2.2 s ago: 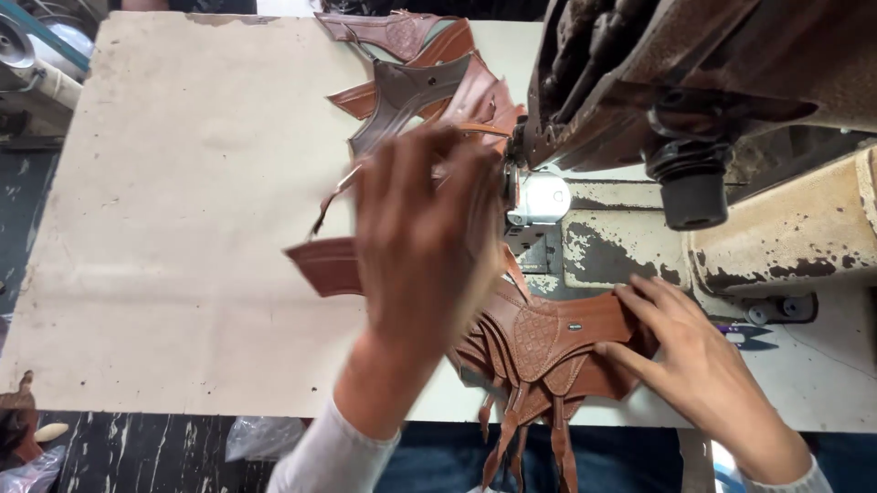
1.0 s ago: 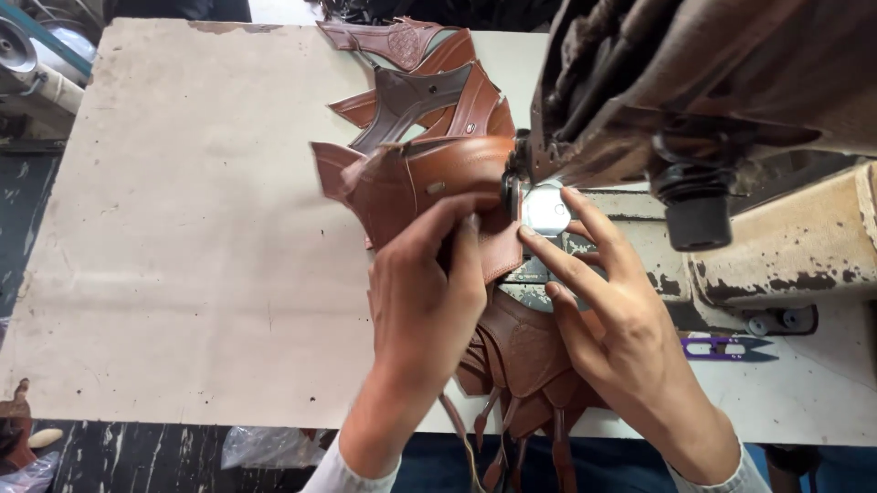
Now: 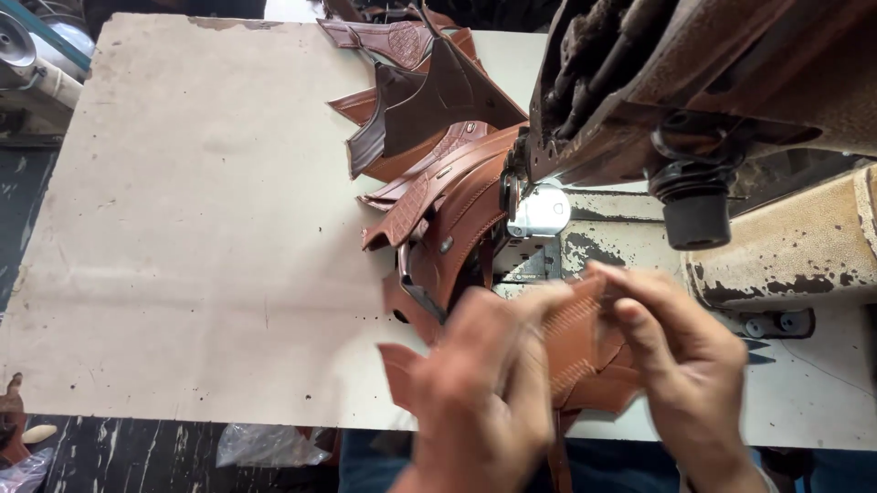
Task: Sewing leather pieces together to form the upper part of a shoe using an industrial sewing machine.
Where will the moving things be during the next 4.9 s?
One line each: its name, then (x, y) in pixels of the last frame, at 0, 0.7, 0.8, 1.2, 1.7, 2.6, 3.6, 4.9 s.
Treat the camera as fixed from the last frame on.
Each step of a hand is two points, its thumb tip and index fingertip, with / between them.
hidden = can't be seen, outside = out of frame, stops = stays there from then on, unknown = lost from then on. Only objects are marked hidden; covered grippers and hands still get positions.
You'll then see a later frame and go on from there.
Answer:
brown leather shoe upper: (569, 336) (475, 237) (466, 216) (469, 168) (463, 214) hidden hidden hidden
brown leather shoe upper: hidden (535, 335) (535, 335) (535, 335) (540, 307) (464, 149) (453, 127) (453, 127)
brown leather shoe upper: hidden hidden hidden hidden (585, 364) (585, 364) (470, 242) (435, 112)
brown leather shoe upper: hidden hidden hidden hidden hidden hidden (534, 369) (571, 389)
left hand: (554, 333)/(575, 285) (473, 217)/(490, 192) (474, 200)/(490, 180) (499, 186)/(502, 159) (550, 298)/(560, 267) (487, 160)/(502, 154) (485, 263)/(496, 222) (556, 350)/(555, 316)
right hand: (607, 320)/(596, 288) (562, 290)/(528, 225) (571, 287)/(531, 226) (618, 348)/(631, 292) (582, 302)/(578, 262) (605, 312)/(595, 245) (560, 283)/(538, 230) (616, 419)/(635, 391)

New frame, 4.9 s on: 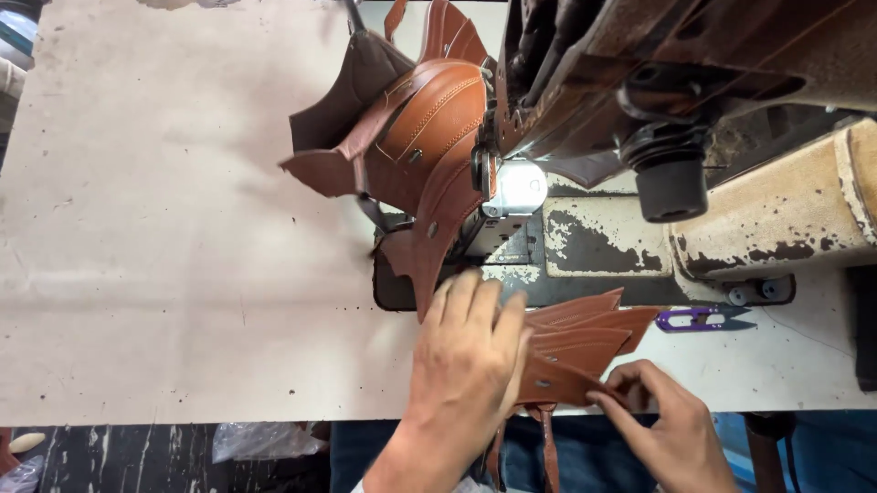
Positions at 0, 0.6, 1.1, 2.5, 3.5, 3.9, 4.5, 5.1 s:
brown leather shoe upper: (548, 377) (443, 268) (426, 229) (415, 120) stops
brown leather shoe upper: hidden (499, 356) (499, 356) (370, 210) (354, 195) stops
brown leather shoe upper: hidden hidden hidden (502, 341) (542, 341) (459, 257) (439, 229) (439, 137)
brown leather shoe upper: hidden hidden hidden hidden hidden (507, 351) (507, 351) (560, 362)
left hand: (527, 340)/(524, 305) (443, 235)/(455, 219) (436, 175)/(458, 161) (447, 222)/(461, 192) (569, 343)/(568, 282) (459, 230)/(467, 211) (449, 165)/(464, 152) (546, 384)/(538, 345)
right hand: (598, 403)/(615, 375) (521, 272)/(502, 224) (543, 282)/(503, 216) (547, 280)/(498, 217) (587, 306)/(568, 293) (530, 281)/(502, 224) (583, 328)/(580, 256) (599, 379)/(607, 326)

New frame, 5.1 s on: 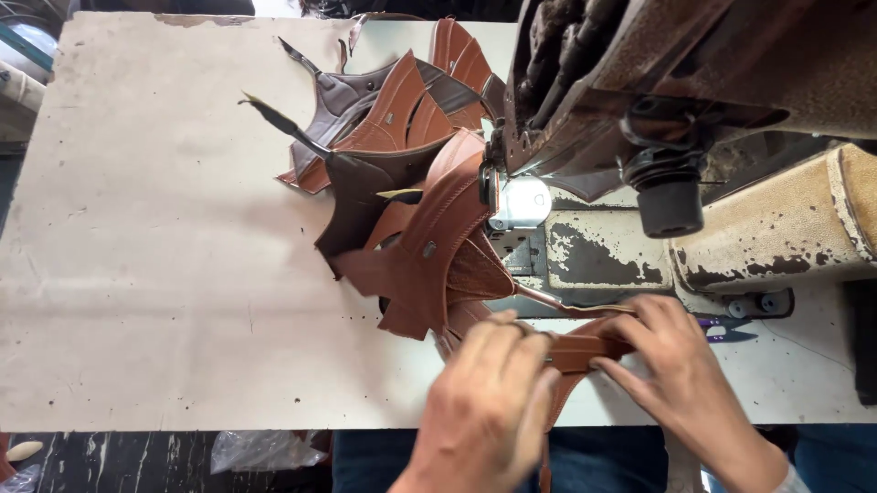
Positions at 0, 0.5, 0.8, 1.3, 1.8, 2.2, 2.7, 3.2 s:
brown leather shoe upper: (562, 353) (475, 278) (460, 251) (451, 239) (418, 252) hidden hidden hidden
brown leather shoe upper: (533, 365) (533, 365) (533, 365) (533, 365) (628, 352) (454, 229) (441, 177) (455, 175)
left hand: (549, 373)/(541, 335) (473, 266)/(483, 225) (462, 228)/(472, 197) (461, 170)/(481, 144) (629, 383)/(616, 316) (475, 243)/(485, 208) (461, 201)/(479, 176) (447, 204)/(452, 180)
right hand: (599, 373)/(607, 321) (551, 273)/(530, 226) (546, 281)/(505, 219) (592, 295)/(577, 234) (616, 342)/(603, 323) (556, 265)/(529, 212) (553, 269)/(514, 215) (579, 311)/(564, 247)

